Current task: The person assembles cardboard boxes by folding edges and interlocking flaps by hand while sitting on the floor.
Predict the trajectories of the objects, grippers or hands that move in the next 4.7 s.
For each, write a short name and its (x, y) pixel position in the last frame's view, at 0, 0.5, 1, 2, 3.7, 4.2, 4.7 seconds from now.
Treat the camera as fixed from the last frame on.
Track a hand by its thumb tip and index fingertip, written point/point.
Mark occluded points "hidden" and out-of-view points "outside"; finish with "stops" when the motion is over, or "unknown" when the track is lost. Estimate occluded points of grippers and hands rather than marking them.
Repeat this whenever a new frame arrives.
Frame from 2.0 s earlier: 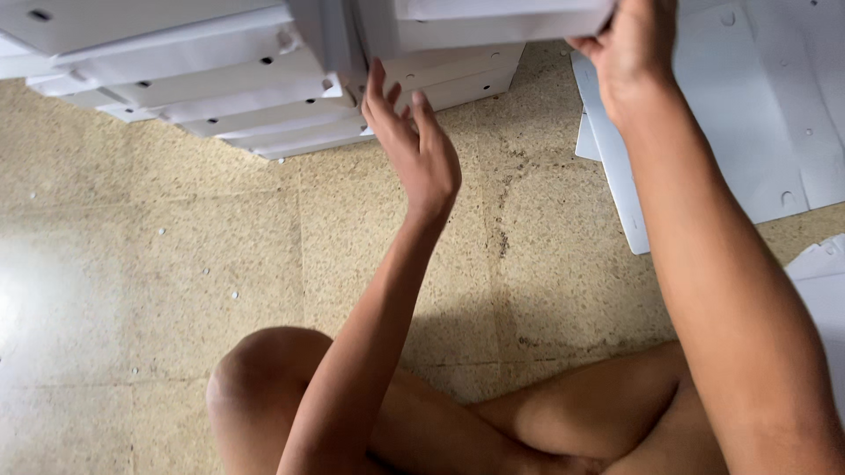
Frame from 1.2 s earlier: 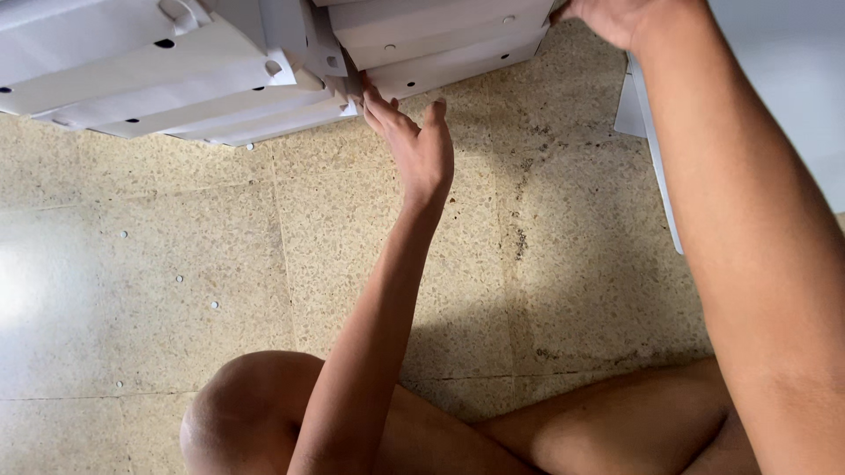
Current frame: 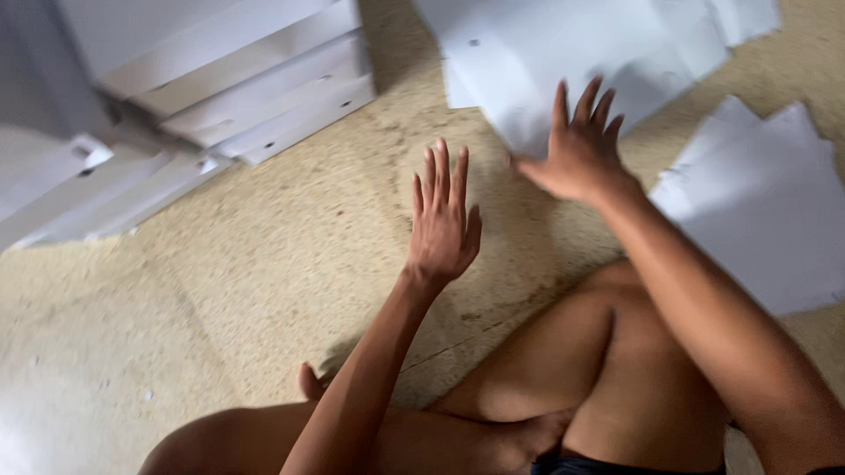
white foldable cardboard box blank with grey inside: (594, 46) (594, 46) (589, 59) outside outside (556, 254) (414, 274)
left hand: (476, 208)/(461, 150) (522, 242)/(526, 207) (524, 240)/(528, 205) (510, 258)/(540, 214) (586, 226)/(546, 150) (444, 317)/(441, 304) (384, 359)/(322, 318)
right hand: (506, 162)/(567, 80) (527, 180)/(544, 149) (539, 165)/(537, 177) outside outside (724, 284)/(721, 282) (530, 265)/(527, 254)

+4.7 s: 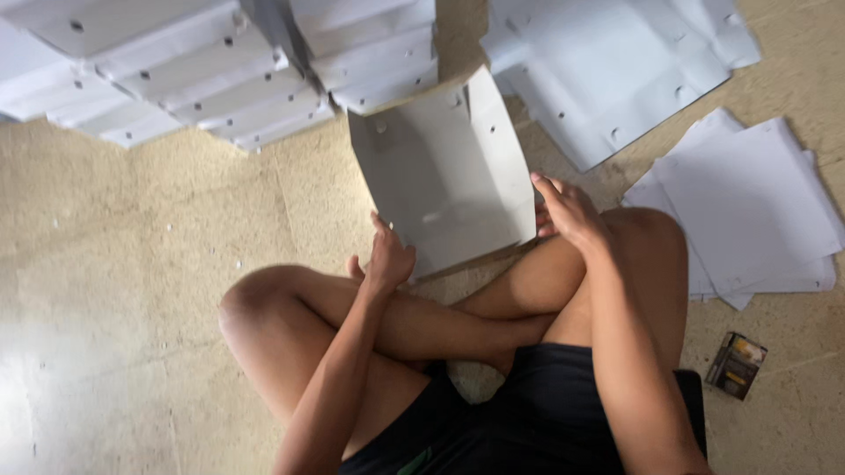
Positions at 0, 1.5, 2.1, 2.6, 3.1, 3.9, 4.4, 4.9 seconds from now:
white foldable cardboard box blank with grey inside: (442, 185) (420, 173) (409, 176) (417, 173) stops
left hand: (411, 251)/(371, 214) (493, 205)/(482, 189) (468, 184)/(479, 178) (469, 182)/(488, 182) (475, 183)/(482, 194) (490, 188)/(497, 186) (484, 181)/(493, 180) (487, 179)/(495, 175)
right hand: (527, 176)/(531, 185) (502, 175)/(512, 160) (495, 190)/(507, 175) (499, 188)/(506, 175) (495, 189)/(503, 175) (502, 193)/(514, 177) (492, 192)/(509, 169) (503, 181)/(514, 167)

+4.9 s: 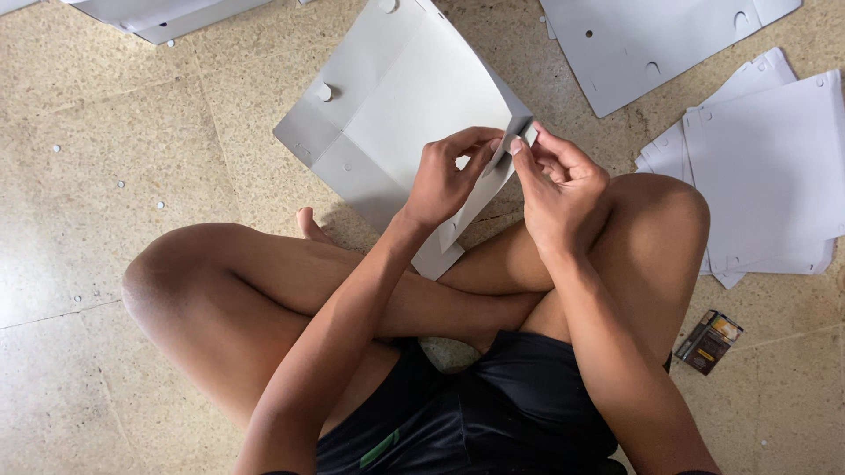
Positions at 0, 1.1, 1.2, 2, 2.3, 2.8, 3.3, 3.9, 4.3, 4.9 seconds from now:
white foldable cardboard box blank with grey inside: (407, 116) (393, 131) (392, 131) (397, 125) (393, 129) (397, 141) (431, 104) (407, 95) (401, 87) (385, 107)
left hand: (498, 140)/(509, 134) (474, 122)/(481, 114) (472, 125)/(486, 123) (469, 128)/(475, 127) (478, 126)/(479, 117) (465, 146)/(448, 85) (462, 239)/(470, 192) (456, 192)/(454, 212) (431, 165)/(437, 172) (455, 153)/(454, 158)
right hand: (518, 145)/(534, 126) (484, 126)/(492, 109) (490, 122)/(497, 105) (487, 123)/(506, 93) (486, 120)/(490, 115) (484, 126)/(505, 84) (499, 134)/(506, 144) (495, 138)/(495, 133) (482, 150)/(480, 138) (457, 165)/(462, 143)

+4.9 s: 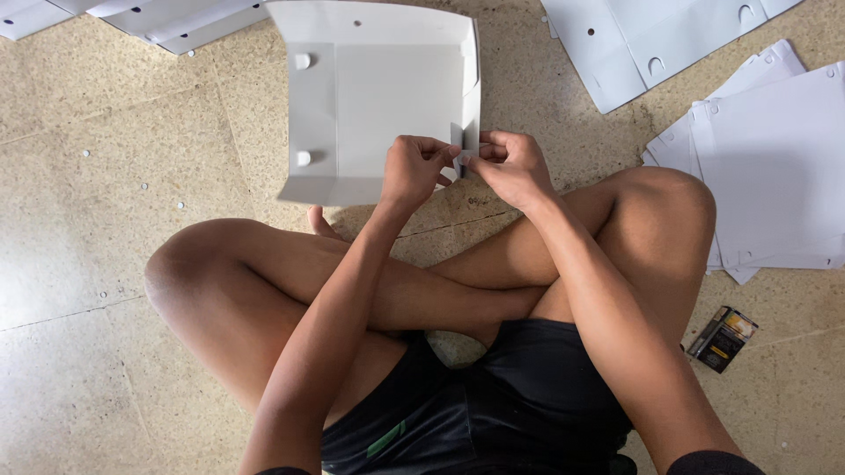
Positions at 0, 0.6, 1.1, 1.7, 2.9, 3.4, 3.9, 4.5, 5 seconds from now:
white foldable cardboard box blank with grey inside: (389, 106) (382, 113) (405, 96) (454, 82) (438, 111) (388, 131) (373, 139) (379, 132) (381, 127)
left hand: (458, 148)/(457, 153) (457, 155)/(460, 150) (448, 187)/(444, 111) (436, 230)/(442, 146) (479, 190)/(482, 187) (475, 148)/(473, 129) (467, 146)/(464, 115) (454, 144)/(468, 127) (449, 138)/(470, 133)
right hand: (460, 160)/(465, 139) (468, 160)/(463, 146) (522, 120)/(525, 108) (519, 140)/(523, 156) (508, 122)/(527, 129) (464, 131)/(489, 110) (464, 133)/(474, 117) (475, 136)/(486, 120) (477, 134)/(489, 120)

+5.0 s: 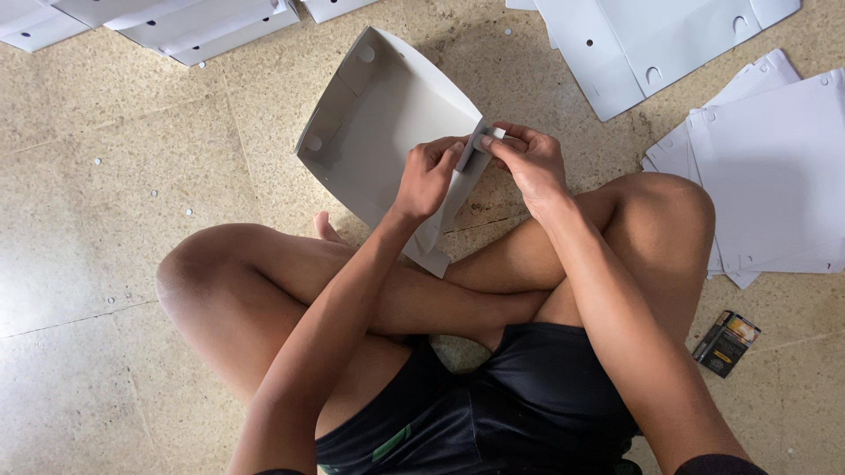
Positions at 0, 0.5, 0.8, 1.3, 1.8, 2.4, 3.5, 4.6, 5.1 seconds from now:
white foldable cardboard box blank with grey inside: (388, 133) (385, 136) (383, 139) (449, 103) (466, 75) (449, 71) (397, 101) (381, 112) (388, 134)
left hand: (454, 143)/(475, 139) (466, 138)/(468, 140) (461, 143)/(456, 121) (487, 238)/(484, 144) (461, 190)/(468, 189) (448, 161)/(438, 151) (462, 177)/(463, 166) (453, 159)/(459, 148) (466, 165)/(469, 144)
right hand: (481, 140)/(493, 126) (473, 142)/(486, 126) (479, 131)/(476, 128) (548, 110)/(555, 94) (496, 145)/(513, 140) (474, 161)/(484, 146) (468, 167)/(474, 135) (470, 145)/(465, 139) (469, 149)/(466, 157)

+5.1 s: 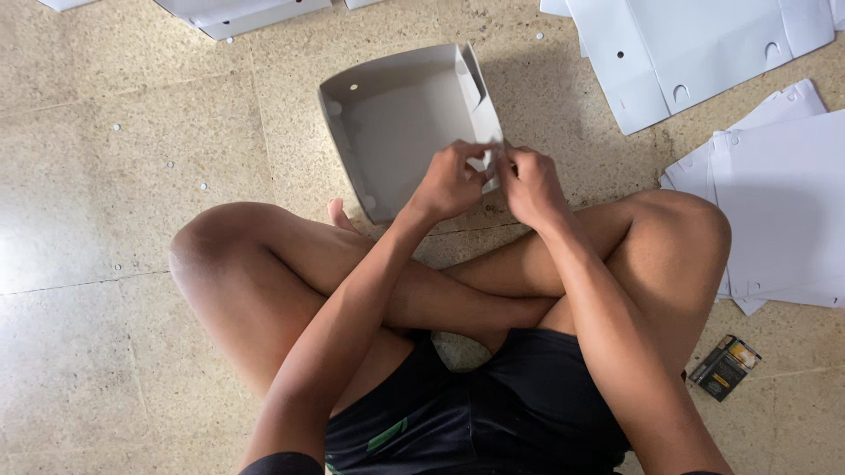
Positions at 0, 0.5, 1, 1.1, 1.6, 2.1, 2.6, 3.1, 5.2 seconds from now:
white foldable cardboard box blank with grey inside: (412, 129) (459, 117) (465, 125) (466, 122) (461, 136) (431, 160) (432, 166) (434, 163) (523, 138)
left hand: (487, 167)/(491, 146) (408, 168)/(395, 149) (411, 187)/(393, 150) (410, 188)/(399, 151) (431, 117)/(406, 63) (459, 95)/(469, 93) (462, 93)/(461, 77) (442, 97)/(449, 78) (709, 210)/(764, 192)
right hand: (493, 151)/(487, 159) (531, 155)/(533, 141) (531, 86)/(563, 77) (515, 82)/(553, 60) (508, 64)/(520, 40) (475, 118)/(480, 57) (471, 116)/(472, 67) (493, 99)/(484, 77) (729, 255)/(735, 217)

